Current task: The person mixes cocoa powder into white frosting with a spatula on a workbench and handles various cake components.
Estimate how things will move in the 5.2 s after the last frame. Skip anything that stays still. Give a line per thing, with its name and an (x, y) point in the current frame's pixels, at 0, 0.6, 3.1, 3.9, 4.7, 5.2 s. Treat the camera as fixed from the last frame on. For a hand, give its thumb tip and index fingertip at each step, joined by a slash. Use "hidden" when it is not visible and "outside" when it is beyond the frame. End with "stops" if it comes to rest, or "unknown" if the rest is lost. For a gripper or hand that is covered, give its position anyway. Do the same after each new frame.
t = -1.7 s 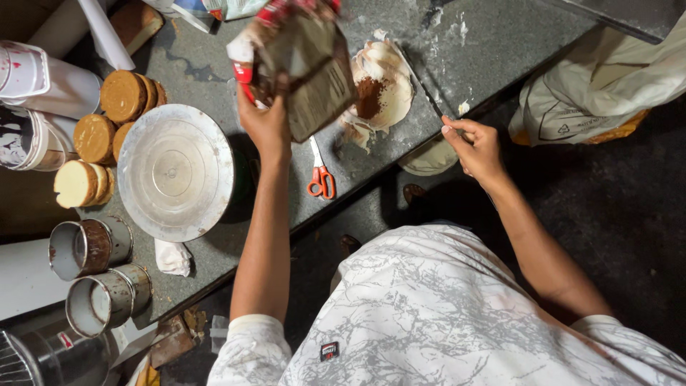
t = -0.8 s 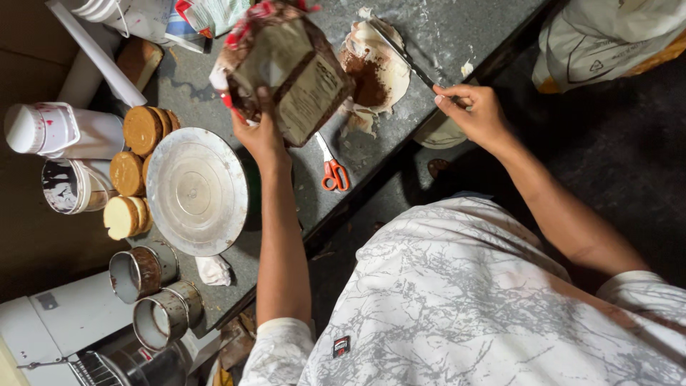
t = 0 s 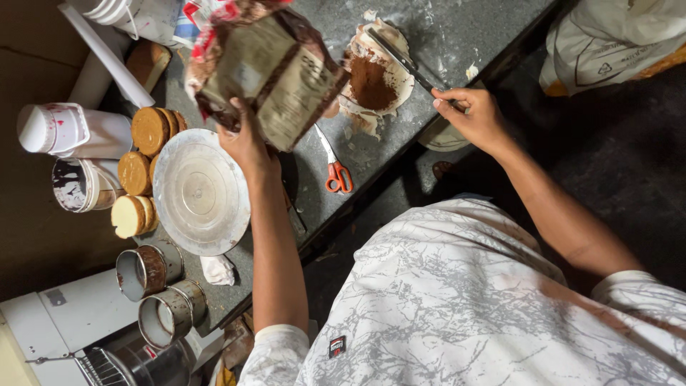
cocoa powder bag: (268, 77) (173, 121) hidden hidden hidden hidden
metal spatula with green handle: (431, 89) (435, 90) hidden hidden (444, 45) (444, 45)
red and white plastic pouch: (202, 11) (202, 11) (202, 11) (200, 0) (177, 80) (272, 100)
left hand: (235, 101)/(240, 103) (176, 178)/(195, 133) (176, 173)/(162, 166) (174, 185)/(164, 175) (126, 133)/(99, 119) (224, 110)/(257, 91)
right hand: (437, 104)/(434, 93) (434, 105)/(428, 90) outside (173, 7)/outside (94, 38)/(111, 43) (196, 91)/(211, 103)

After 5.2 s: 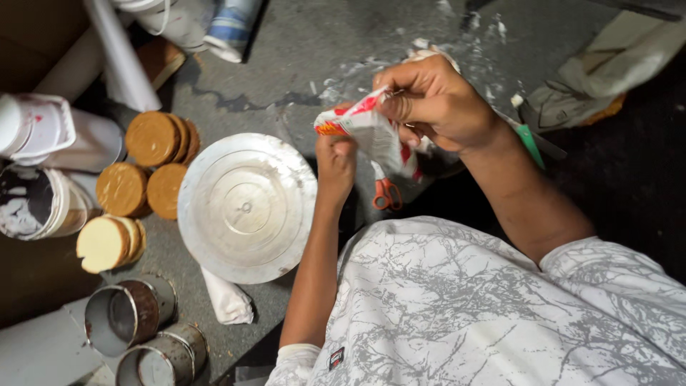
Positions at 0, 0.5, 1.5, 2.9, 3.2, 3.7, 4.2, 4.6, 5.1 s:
metal spatula with green handle: (506, 120) (498, 121) (484, 166) (482, 160) (488, 154) (486, 145) (478, 155) (490, 161) (490, 146)
red and white plastic pouch: (370, 131) (396, 131) (399, 150) (359, 118) (367, 133) (375, 140) (373, 147) (372, 129) (348, 115)
left hand: (346, 130)/(359, 120) (394, 140)/(381, 141) (407, 140)/(383, 139) (343, 109)/(325, 123) (379, 119)/(354, 114) (403, 119)/(374, 109) (403, 126)/(378, 116) (381, 109)/(365, 104) (339, 103)/(325, 109)
right hand: (382, 106)/(384, 121) (523, 115)/(518, 106) (490, 174)/(485, 168) (478, 167)/(477, 161) (484, 159)/(484, 153) (480, 154)/(479, 145) (475, 163)/(474, 155) (485, 172)/(485, 165) (482, 152)/(485, 145)

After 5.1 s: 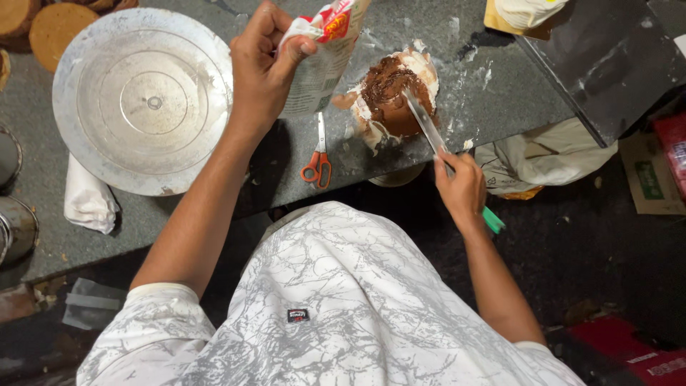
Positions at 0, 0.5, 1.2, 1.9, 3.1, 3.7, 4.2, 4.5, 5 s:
metal spatula with green handle: (444, 155) (429, 154) (440, 149) (431, 145) hidden (268, 91) hidden hidden hidden
red and white plastic pouch: (322, 56) (327, 78) (333, 110) (350, 91) outside outside outside outside outside
left hand: (316, 40)/(297, 40) (330, 61)/(310, 63) (374, 94)/(348, 80) (379, 88)/(355, 68) (170, 85)/(155, 75) (136, 87)/(124, 75) (133, 85)/(121, 75) (130, 87)/(118, 77) (173, 101)/(147, 80)
right hand: (436, 158)/(441, 152) (427, 158)/(430, 150) (434, 154)/(439, 145) (421, 153)/(425, 144) outside outside outside outside (377, 53)/(381, 25)

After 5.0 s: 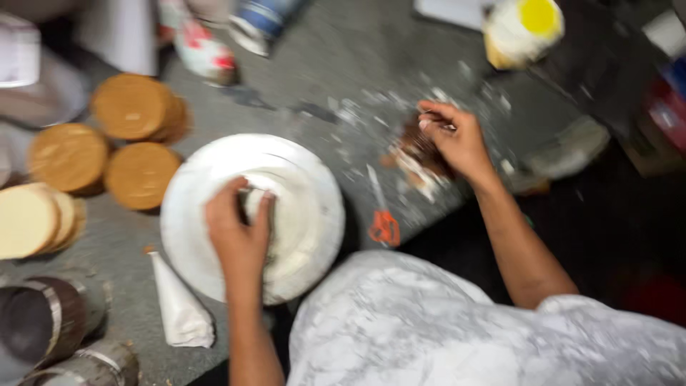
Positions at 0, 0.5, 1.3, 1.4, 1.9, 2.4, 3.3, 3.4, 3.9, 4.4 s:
metal spatula with green handle: hidden (513, 173) (537, 177) (542, 188) (471, 209) (472, 202) (483, 194) (492, 189) (485, 194) (472, 189)
orange-handled scissors: (382, 214) (382, 214) (383, 203) (369, 212) (333, 231) stops
left hand: (269, 196)/(246, 182) (443, 209)/(434, 192) (428, 224)/(405, 204) (413, 231)/(391, 212) (217, 335)/(205, 337) (230, 305)/(211, 313) (268, 247)/(250, 243) (274, 238)/(253, 241) (287, 239)/(216, 249) (280, 242)/(229, 249)
right hand: (424, 123)/(423, 100) (505, 190)/(501, 158) (513, 178)/(509, 169) (516, 188)/(513, 179) (467, 208)/(467, 199) (468, 193)/(470, 184) (469, 183)/(468, 177) (475, 185)/(475, 180) (468, 187)/(469, 182) (458, 181)/(459, 176)

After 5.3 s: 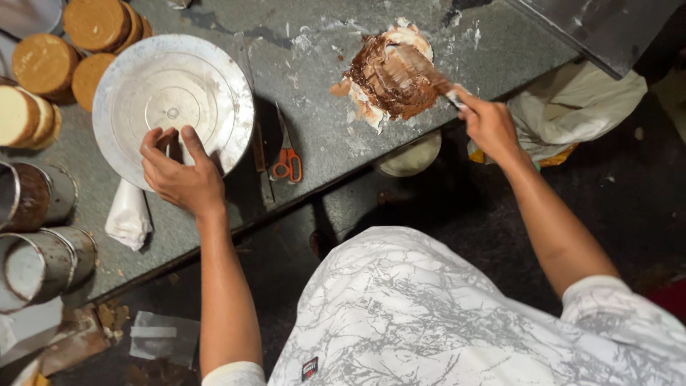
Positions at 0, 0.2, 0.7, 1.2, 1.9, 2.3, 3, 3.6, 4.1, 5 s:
metal spatula with green handle: (459, 101) (447, 137) (393, 133) (407, 120) (434, 99) (422, 96) (454, 89) (426, 120) (425, 145) (441, 92)
right hand: (463, 113)/(456, 94) (446, 149)/(449, 131) (395, 135)/(396, 122) (407, 133)/(407, 124) (428, 101)/(432, 95) (416, 108)/(419, 102) (456, 103)/(457, 100) (427, 133)/(421, 114) (426, 157)/(425, 153) (437, 97)/(440, 91)

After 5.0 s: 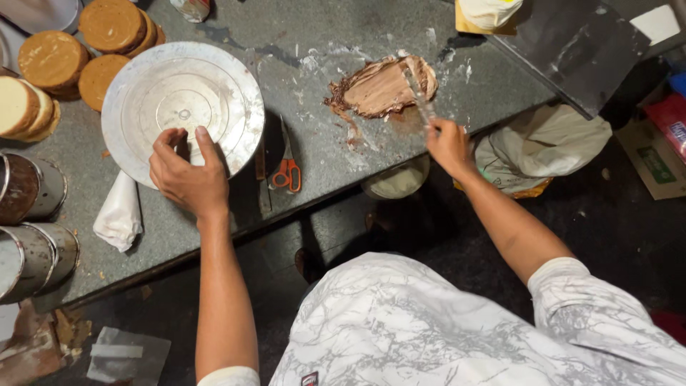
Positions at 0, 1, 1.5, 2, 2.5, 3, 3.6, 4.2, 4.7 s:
metal spatula with green handle: (430, 120) (438, 118) (413, 126) (452, 98) (407, 137) (441, 130) (379, 173) (419, 137) (422, 114)
left hand: (201, 129)/(176, 131) (202, 122)/(183, 125) (211, 136)/(192, 134) (205, 137)/(185, 134) (192, 126)/(172, 126) (195, 123)/(174, 123) (199, 119)/(179, 121) (193, 129)/(175, 130) (198, 127)/(180, 126)
right hand: (426, 124)/(429, 119) (432, 126)/(435, 120) (406, 126)/(408, 125) (443, 109)/(447, 104) (410, 140)/(412, 136) (445, 144)/(438, 128) (383, 170)/(377, 155) (423, 147)/(422, 143) (419, 117)/(418, 99)

